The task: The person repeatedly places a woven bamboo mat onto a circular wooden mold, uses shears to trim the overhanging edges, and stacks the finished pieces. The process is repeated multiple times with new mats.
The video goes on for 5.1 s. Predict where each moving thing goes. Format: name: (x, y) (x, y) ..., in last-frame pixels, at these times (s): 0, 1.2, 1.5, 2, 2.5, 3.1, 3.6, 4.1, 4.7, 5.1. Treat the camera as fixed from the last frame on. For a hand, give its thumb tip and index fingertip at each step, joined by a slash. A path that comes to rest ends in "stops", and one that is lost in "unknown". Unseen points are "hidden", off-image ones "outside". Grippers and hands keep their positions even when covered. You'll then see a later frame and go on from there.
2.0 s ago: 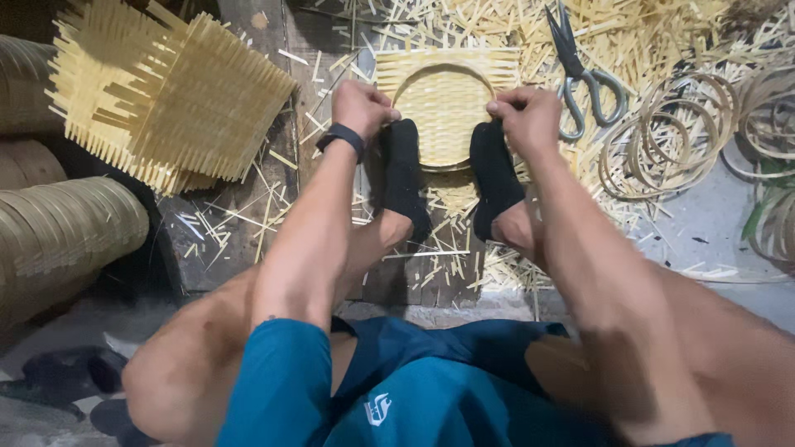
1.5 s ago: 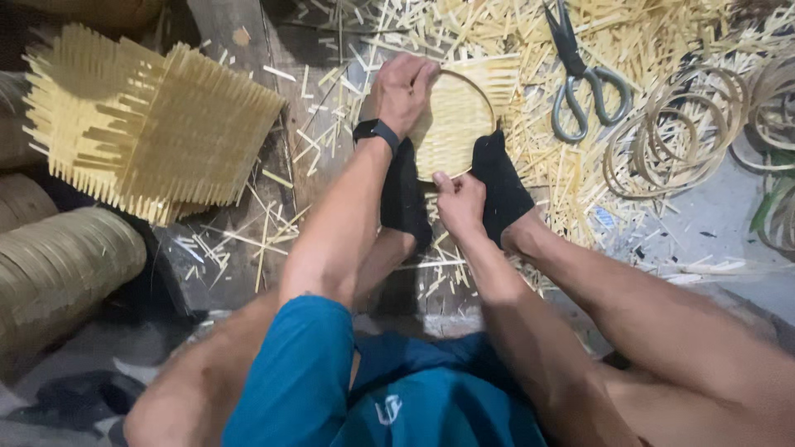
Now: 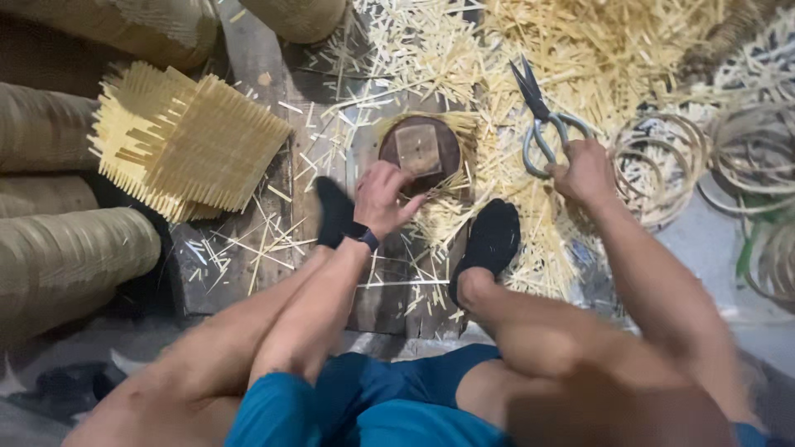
large metal shears: (543, 118) (494, 135) (503, 134) (491, 131) (495, 133) (488, 130) (486, 129) (493, 131) (490, 132) (541, 136)
round dark wooden mold: (420, 150) (426, 141) (429, 142) (425, 139) (429, 141) (433, 143) (423, 135) (423, 135) (426, 142) (432, 165)
left hand: (419, 194)/(406, 169) (423, 173)/(436, 131) (416, 175)/(441, 139) (437, 168)/(411, 113) (420, 179)/(429, 118) (418, 171)/(434, 115) (438, 165)/(425, 109) (442, 170)/(427, 107) (433, 182)/(455, 132) (436, 122)/(433, 118)
right hand: (547, 168)/(568, 150) (508, 149)/(530, 139) (504, 149)/(532, 139) (503, 148)/(530, 139) (509, 144)/(529, 141) (501, 147)/(528, 136) (503, 146)/(524, 140) (508, 137)/(528, 139) (508, 141)/(522, 136) (550, 166)/(561, 155)

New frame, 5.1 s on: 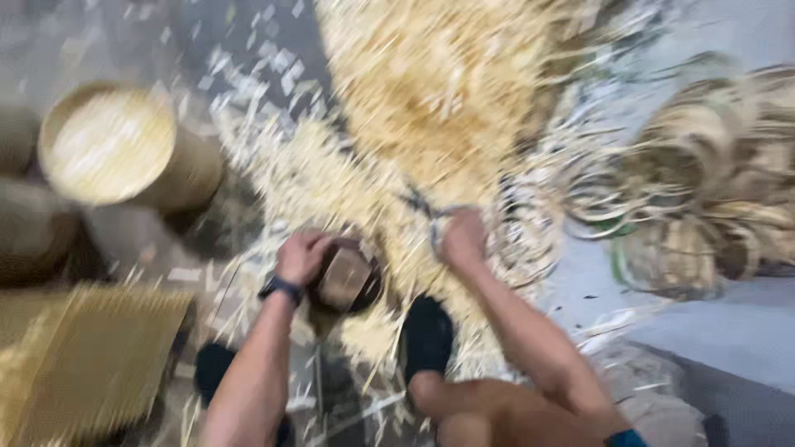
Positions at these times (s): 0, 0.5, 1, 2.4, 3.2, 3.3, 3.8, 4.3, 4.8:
large metal shears: (431, 214) (435, 197) stops
round dark wooden mold: (344, 276) (368, 269) (361, 255) (424, 243) (439, 238) (435, 239) (426, 242) (423, 241) (391, 262)
woven bamboo mat: hidden hidden hidden (325, 268) (304, 260) (301, 246) (16, 157) (11, 147) (27, 187)
left hand: (335, 236)/(330, 230) (351, 227)/(344, 221) (325, 255)/(319, 255) (276, 253)/(285, 249) (350, 270)/(346, 256) (336, 274)/(338, 258) (95, 197)/(109, 182) (99, 192)/(111, 179) (261, 239)/(256, 234)
right hand: (448, 236)/(453, 223) (393, 248)/(398, 248) (396, 249)/(400, 252) (416, 258)/(443, 223) (427, 256)/(458, 210) (426, 256)/(456, 210) (420, 253)/(449, 207) (416, 253)/(447, 205) (412, 243)/(408, 227)

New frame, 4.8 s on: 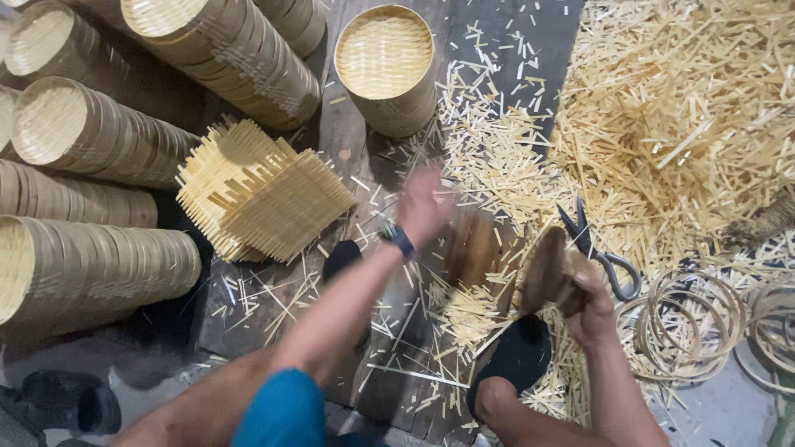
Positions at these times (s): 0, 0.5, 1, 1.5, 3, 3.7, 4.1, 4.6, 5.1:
round dark wooden mold: (549, 271) (475, 267) (474, 259) (473, 268) hidden hidden hidden hidden hidden
woven bamboo mat: (286, 205) (294, 205) (307, 194) (378, 210) (479, 270) (484, 269) (490, 265) stops
woven bamboo mat: hidden hidden hidden (366, 218) (263, 197) (305, 203) stops
thin bamboo ring: hidden hidden hidden hidden hidden hidden (710, 341) (694, 353) (664, 322)
left hand: (450, 193)/(445, 188) (336, 221)/(304, 215) (269, 228)/(258, 234) (315, 211)/(307, 202) (299, 233)/(244, 235) (437, 266)/(431, 254) (412, 244)/(391, 224) (422, 243)/(405, 220) (608, 313)/(615, 289)
right hand: (572, 269)/(567, 257) (516, 271)/(511, 281) (519, 272)/(506, 288) (556, 278)/(540, 270) (537, 262)/(538, 261) (519, 283)/(522, 276) (656, 328)/(674, 331) (677, 353)/(681, 352) (730, 338)/(732, 329)

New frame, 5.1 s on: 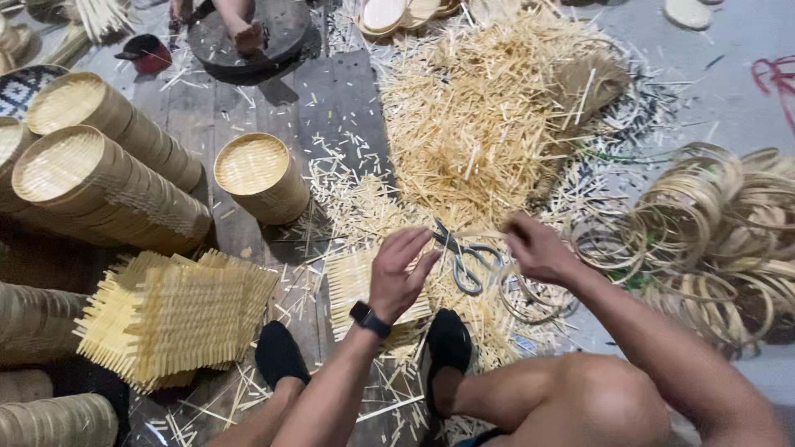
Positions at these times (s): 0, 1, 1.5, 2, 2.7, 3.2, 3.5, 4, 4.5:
thin bamboo ring: (478, 255) (423, 329) (381, 283) (377, 273) (381, 284) (377, 287) (378, 286) (382, 286) (384, 286)
left hand: (427, 255)/(423, 240) (357, 258)/(373, 287) (329, 253)/(336, 273) (331, 255)/(335, 273) (346, 290)/(342, 286) (341, 298)/(340, 292) (346, 302)/(342, 290) (349, 302)/(342, 294) (350, 290)/(342, 288)
right hand: (508, 241)/(509, 238) (373, 293)/(377, 282) (413, 237)/(405, 258) (415, 238)/(417, 261) (414, 270)/(415, 267) (407, 274)/(410, 268) (406, 269)/(409, 267) (411, 268)/(413, 268) (412, 265)/(417, 265)

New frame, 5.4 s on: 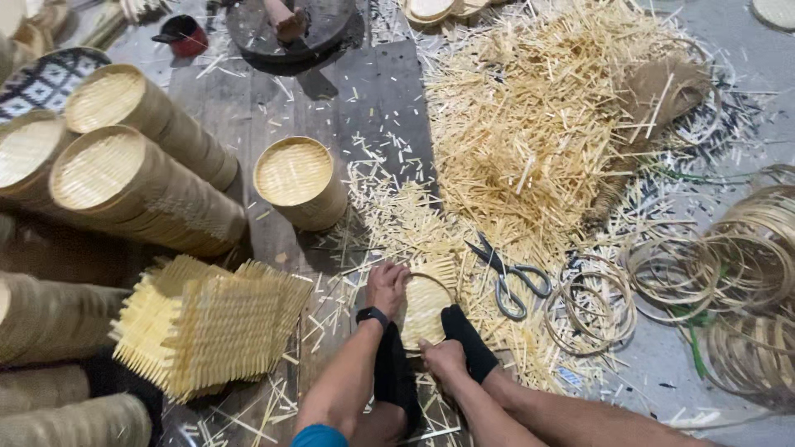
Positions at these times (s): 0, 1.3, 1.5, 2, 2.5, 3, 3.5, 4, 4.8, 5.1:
large metal shears: (502, 268) (502, 268) (502, 268) (502, 268) (502, 268) (502, 268) (493, 295) (525, 314) (482, 303) (483, 301)
round dark wooden mold: hidden hidden hidden hidden hidden (420, 307) (422, 332) (433, 303) stops
woven bamboo mat: (422, 304) (414, 311) (409, 310) (421, 312) (412, 310) (425, 315) (427, 329) (436, 299) (429, 303) (428, 302)
left hand: (404, 273)/(403, 270) (396, 273)/(394, 279) (396, 274)/(396, 276) (387, 287)/(382, 298) (393, 290)/(378, 279) (418, 336)/(427, 324) (429, 350)/(406, 311) (433, 329)/(435, 289) (448, 333)/(428, 288) (438, 337)/(432, 289)
right hand: (419, 344)/(427, 364) (412, 264)/(411, 274) (413, 264)/(420, 271) (395, 270)/(407, 267) (422, 273)/(430, 257) (575, 340)/(582, 326) (515, 329)/(524, 308) (511, 342)/(523, 347) (490, 316)/(509, 306) (492, 309)/(505, 298)

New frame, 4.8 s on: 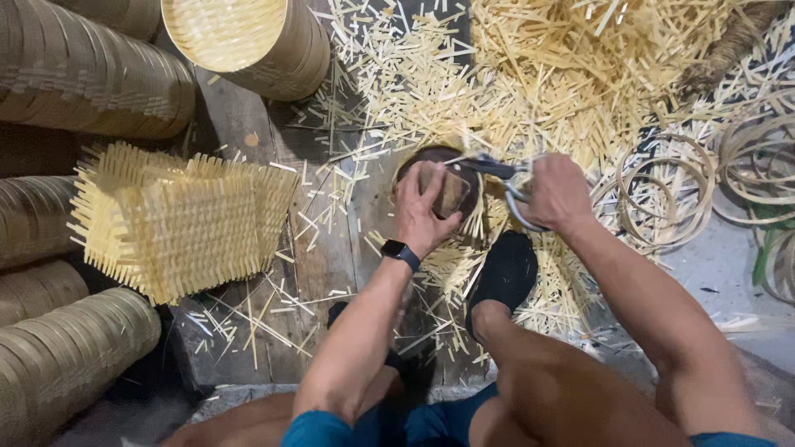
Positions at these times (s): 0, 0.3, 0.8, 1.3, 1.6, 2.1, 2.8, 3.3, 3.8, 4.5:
large metal shears: (509, 171) (511, 169) (504, 169) (505, 168) (496, 165) (502, 174) (494, 168) (505, 173) (498, 173) (549, 163)
round dark wooden mold: (439, 186) (437, 184) (431, 182) (438, 184) (435, 186) (431, 184) (436, 187) (431, 190) (432, 194) (438, 210)
left hand: (459, 216)/(439, 161) (446, 221)/(444, 163) (457, 207)/(418, 160) (443, 212)/(436, 160) (430, 221)/(448, 168) (445, 209)/(417, 155) (450, 207)/(411, 158) (435, 219)/(436, 158) (429, 221)/(456, 175) (420, 176)/(413, 170)
right hand: (517, 191)/(545, 177) (522, 181)/(542, 167) (511, 190)/(539, 172) (515, 188)/(538, 177) (511, 185)/(536, 170) (515, 182)/(535, 172) (505, 191)/(532, 175) (517, 190)/(538, 184) (511, 188)/(534, 184) (476, 186)/(480, 189)

